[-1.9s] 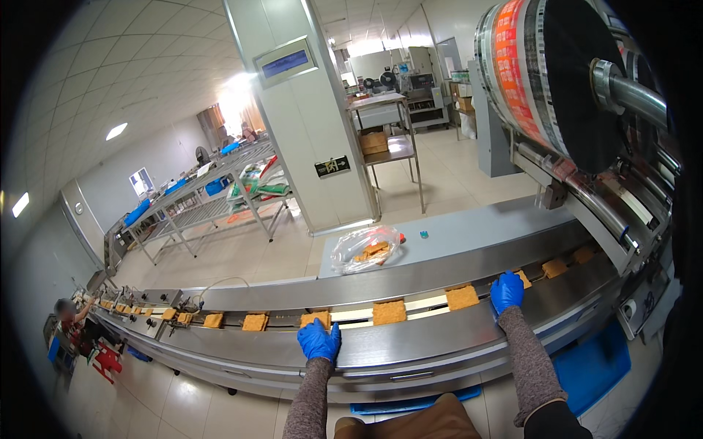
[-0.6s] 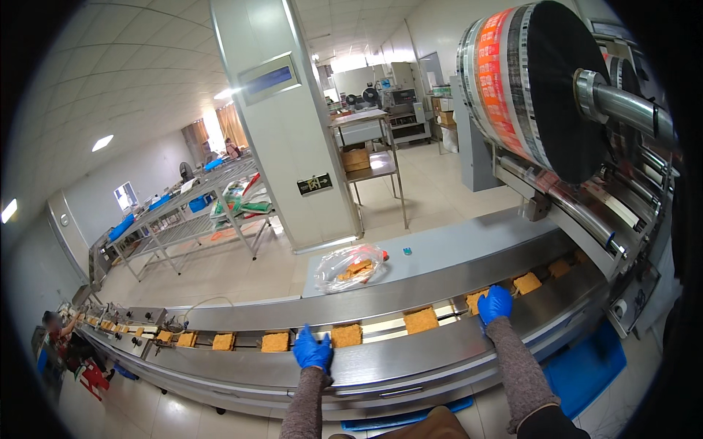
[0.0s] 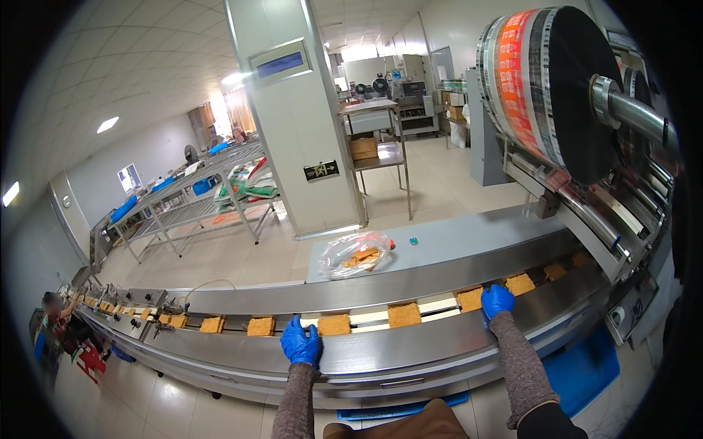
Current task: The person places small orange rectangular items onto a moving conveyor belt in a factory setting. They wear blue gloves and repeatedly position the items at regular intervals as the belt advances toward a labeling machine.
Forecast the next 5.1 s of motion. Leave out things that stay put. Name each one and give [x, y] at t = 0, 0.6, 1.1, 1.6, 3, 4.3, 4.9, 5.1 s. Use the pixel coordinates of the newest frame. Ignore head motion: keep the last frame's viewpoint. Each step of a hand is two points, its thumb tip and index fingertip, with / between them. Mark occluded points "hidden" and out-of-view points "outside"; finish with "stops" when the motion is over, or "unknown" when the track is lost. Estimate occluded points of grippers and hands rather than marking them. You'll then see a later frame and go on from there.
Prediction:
left hand: [313, 328]/[296, 317] [314, 330]/[296, 320] [308, 330]/[290, 322] [312, 329]/[301, 324] [310, 328]/[295, 324] [313, 330]/[288, 325] [305, 330]/[276, 317] [311, 330]/[271, 314]

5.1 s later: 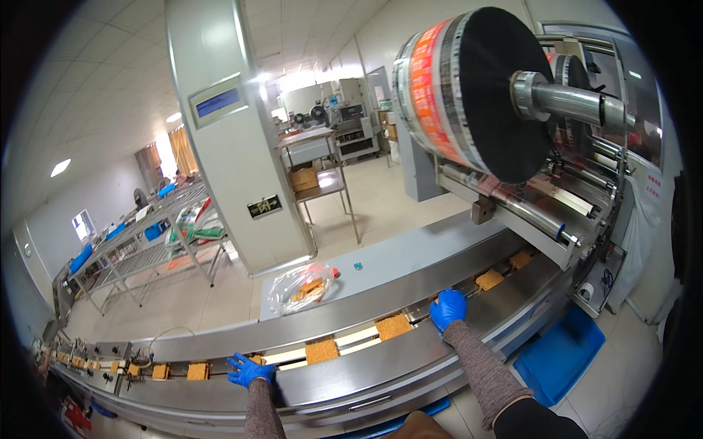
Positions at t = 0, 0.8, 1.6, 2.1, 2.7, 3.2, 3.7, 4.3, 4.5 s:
left hand: [274, 366]/[233, 356] [328, 357]/[301, 348] [353, 380]/[328, 359] [329, 390]/[306, 368] [256, 386]/[227, 373] [252, 388]/[226, 376] [283, 386]/[256, 368] [294, 388]/[271, 371] [289, 391]/[268, 374]

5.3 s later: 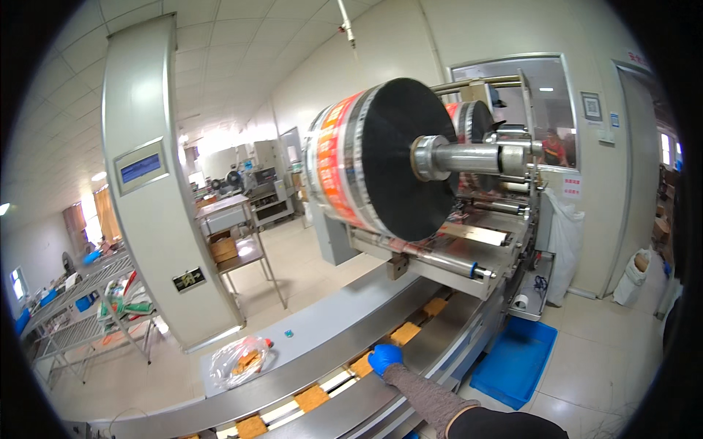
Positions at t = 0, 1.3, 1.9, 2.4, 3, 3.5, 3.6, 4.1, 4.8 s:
right hand: [373, 353]/[377, 355] [380, 341]/[383, 338] [386, 338]/[390, 331] [380, 347]/[386, 345] [375, 348]/[381, 349] [377, 347]/[385, 343] [376, 347]/[383, 343] [381, 348]/[389, 346] [378, 348]/[387, 347]

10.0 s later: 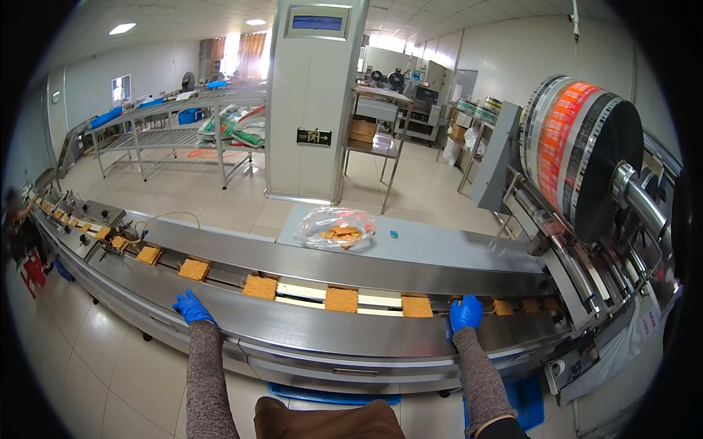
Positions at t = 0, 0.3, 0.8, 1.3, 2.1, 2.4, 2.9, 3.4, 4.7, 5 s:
left hand: [198, 308]/[185, 291] [202, 310]/[188, 291] [200, 307]/[189, 290] [200, 309]/[189, 291] [201, 310]/[187, 291] [200, 310]/[184, 291] [200, 309]/[187, 291] [198, 307]/[188, 290] [246, 306]/[234, 290] [249, 312]/[236, 289]
right hand: [457, 301]/[465, 300] [456, 305]/[462, 307] [458, 303]/[465, 304] [456, 307]/[463, 308] [455, 306]/[463, 308] [458, 302]/[465, 301] [455, 306]/[462, 308] [456, 304]/[463, 304] [446, 300]/[447, 303] [441, 300]/[441, 301]

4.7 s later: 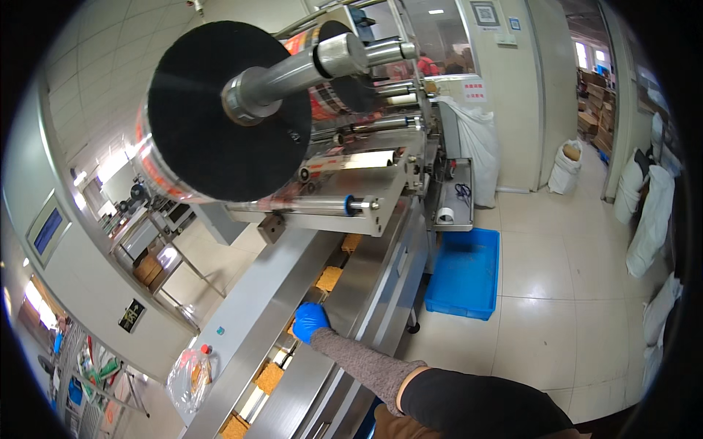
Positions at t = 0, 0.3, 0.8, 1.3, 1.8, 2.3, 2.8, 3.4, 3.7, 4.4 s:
orange rectangular snack piece: [233, 428] [233, 428] [233, 428] [233, 428] [253, 354] [255, 333] [262, 328] [262, 328] hidden hidden
left hand: outside outside outside [349, 413]/[304, 389] [347, 387]/[308, 365] [343, 375]/[304, 357] [338, 372]/[300, 357] [247, 432]/[219, 433] outside [289, 402]/[262, 393]
right hand: [301, 318]/[306, 318] [298, 323]/[300, 323] [301, 321]/[306, 322] [297, 325]/[304, 320] [310, 324]/[315, 307] [317, 305]/[320, 298] [304, 318]/[309, 313] [311, 313]/[317, 307] [307, 313]/[310, 307] [306, 311]/[311, 305]

